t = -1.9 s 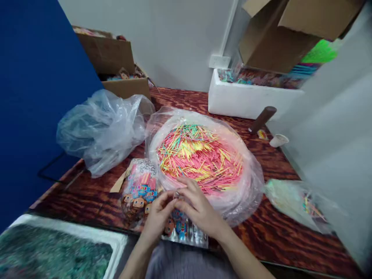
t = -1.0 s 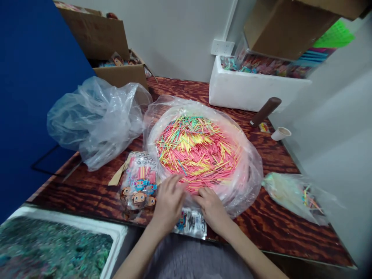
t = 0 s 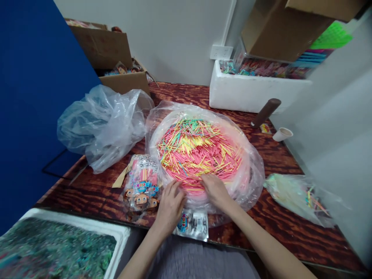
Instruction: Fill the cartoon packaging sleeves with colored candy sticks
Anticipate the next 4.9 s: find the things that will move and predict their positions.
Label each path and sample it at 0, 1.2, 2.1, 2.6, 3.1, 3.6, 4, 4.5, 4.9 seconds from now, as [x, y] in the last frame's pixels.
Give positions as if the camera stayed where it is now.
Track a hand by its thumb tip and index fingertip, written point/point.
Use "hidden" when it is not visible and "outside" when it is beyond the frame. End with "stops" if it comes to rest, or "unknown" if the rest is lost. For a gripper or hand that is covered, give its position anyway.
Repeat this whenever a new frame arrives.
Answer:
cartoon packaging sleeve: [187, 224] [195, 223] [187, 221] [173, 196] [179, 201] [178, 196] [184, 201] [180, 196] [184, 201]
bunch of colored candy sticks: [201, 181] [209, 186] [213, 190] stops
left hand: [184, 198]/[187, 196] [191, 225]/[195, 213] [186, 207]/[188, 209] [170, 182]/[172, 185] [179, 188]/[179, 192] [176, 182]/[177, 185] [185, 186]/[182, 187] [180, 183]/[179, 183] [184, 186]/[183, 186]
right hand: [202, 182]/[201, 185] [207, 188]/[207, 191] stops

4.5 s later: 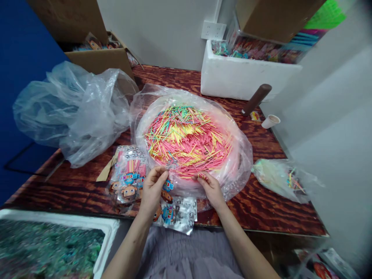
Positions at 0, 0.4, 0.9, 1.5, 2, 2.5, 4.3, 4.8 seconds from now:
cartoon packaging sleeve: [168, 186] [172, 191] [171, 191] [175, 192] [175, 195] [166, 197] [127, 177] [127, 177]
bunch of colored candy sticks: [201, 177] [202, 177] [199, 172] [191, 158] [186, 167] [169, 187] [131, 167] [131, 167]
left hand: [168, 173]/[167, 173] [173, 176]/[172, 175] [172, 176]/[175, 175] [177, 178]/[179, 177] [177, 180]/[180, 178] [169, 181]/[170, 179] unknown
right hand: [198, 178]/[196, 177] [198, 178]/[196, 178] [198, 173]/[196, 173] [196, 149]/[192, 152] [186, 163]/[182, 163] [171, 189]/[167, 175] [197, 174]/[194, 176] [195, 179]/[194, 179]

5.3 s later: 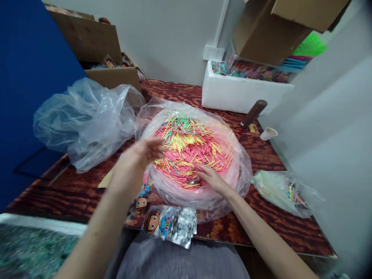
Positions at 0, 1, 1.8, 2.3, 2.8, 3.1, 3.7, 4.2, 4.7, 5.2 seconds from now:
cartoon packaging sleeve: [169, 225] [182, 222] [176, 203] [175, 196] [172, 191] [172, 193] [177, 197] [172, 202] stops
bunch of pink candy sticks: [196, 174] [207, 186] [203, 188] [202, 187] [202, 185] [199, 168] [192, 176] [179, 192] [177, 189] [180, 190]
left hand: [157, 146]/[168, 147] [182, 222]/[186, 210] [172, 194]/[177, 189] [171, 185]/[175, 183] [171, 184]/[176, 179] [175, 184]/[180, 180] [179, 187]/[183, 186] [177, 184]/[180, 183] [178, 180]/[181, 180] [180, 183]/[183, 184]
right hand: [196, 172]/[195, 174] [204, 188]/[201, 189] [201, 189]/[195, 188] [200, 188]/[195, 189] [201, 185]/[197, 185] [202, 162]/[199, 164] [189, 171]/[187, 173] [191, 177]/[188, 169] [204, 167]/[198, 161] [201, 168]/[210, 166]

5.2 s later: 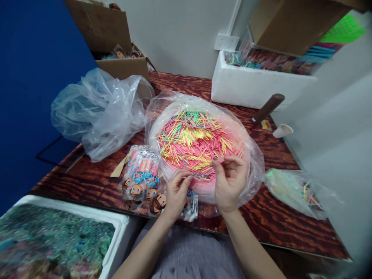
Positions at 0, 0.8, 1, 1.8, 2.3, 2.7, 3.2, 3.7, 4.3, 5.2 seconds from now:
cartoon packaging sleeve: [186, 195] [184, 195] [185, 195] [150, 175] [149, 172] [148, 173] [144, 172] stops
bunch of pink candy sticks: [191, 184] [191, 185] [191, 187] [151, 167] [147, 160] stops
left hand: [191, 176]/[194, 177] [190, 180]/[192, 182] [191, 181]/[192, 182] [146, 159]/[145, 158] [141, 154]/[140, 154] [143, 157]/[139, 151] [188, 194]/[191, 185] [188, 195]/[193, 192] [188, 195]/[192, 192] [191, 192]/[197, 182]
right hand: [215, 162]/[224, 161] [198, 170]/[203, 171] [202, 166]/[202, 167] [205, 182]/[202, 182] [202, 182]/[200, 182] [203, 183]/[200, 186] [202, 184]/[201, 185] [205, 179]/[206, 182] [195, 182]/[192, 182] [208, 163]/[208, 167]

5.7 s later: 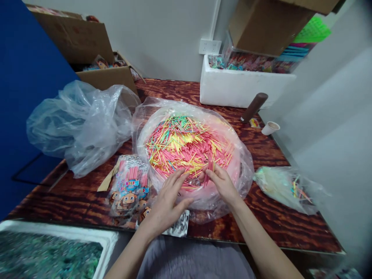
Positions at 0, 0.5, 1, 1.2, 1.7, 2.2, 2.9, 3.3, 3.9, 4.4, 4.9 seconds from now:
cartoon packaging sleeve: [150, 209] [150, 209] [165, 201] [165, 202] [168, 200] [158, 194] [177, 206] [178, 205] [180, 194] [167, 191] [172, 194]
bunch of pink candy sticks: [209, 172] [204, 190] [204, 194] [204, 193] [203, 193] [203, 193] [210, 176] [197, 175] [183, 184] [168, 187] [173, 190]
left hand: [190, 199]/[190, 174] [198, 197]/[201, 178] [169, 198]/[166, 187] [166, 197]/[165, 200] [166, 187]/[164, 194] [162, 180]/[159, 181] [180, 194]/[184, 193] [181, 192]/[184, 189] [180, 186]/[180, 175] [171, 190]/[170, 188] [176, 194]/[177, 193]
right hand: [205, 170]/[204, 172] [198, 192]/[191, 189] [199, 194]/[195, 197] [199, 194]/[195, 196] [198, 194]/[194, 195] [198, 193]/[193, 194] [207, 175]/[204, 175] [196, 171]/[192, 175] [191, 183]/[187, 162] [189, 182]/[187, 184] [197, 173]/[206, 163]

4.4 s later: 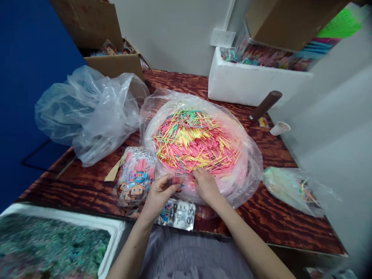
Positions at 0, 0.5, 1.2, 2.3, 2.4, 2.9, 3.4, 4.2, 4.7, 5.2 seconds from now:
cartoon packaging sleeve: [176, 185] [181, 188] [161, 188] [138, 176] stops
cartoon packaging sleeve: [171, 214] [171, 214] [171, 214] [171, 214] [171, 214] [171, 214] [171, 214] [171, 214] [183, 216] [183, 213]
bunch of pink candy sticks: [177, 181] [183, 184] [162, 181] [140, 165] stops
bunch of pink candy sticks: hidden hidden hidden hidden hidden hidden [198, 173] [204, 178] [214, 176] [222, 173]
left hand: [180, 185]/[179, 182] [186, 188]/[187, 188] [167, 184]/[166, 182] [189, 194]/[193, 189] [188, 195]/[191, 194] [184, 198]/[188, 197] [184, 198]/[189, 196] [206, 182]/[207, 165] [183, 212]/[186, 199] [183, 204]/[180, 208]
right hand: [196, 178]/[193, 179] [213, 168]/[223, 159] [217, 166]/[210, 164] [199, 184]/[199, 184] [197, 186]/[197, 183] [195, 186]/[192, 186] [196, 172]/[197, 176] [202, 181]/[197, 180] [210, 177]/[206, 177] [220, 175]/[215, 173]

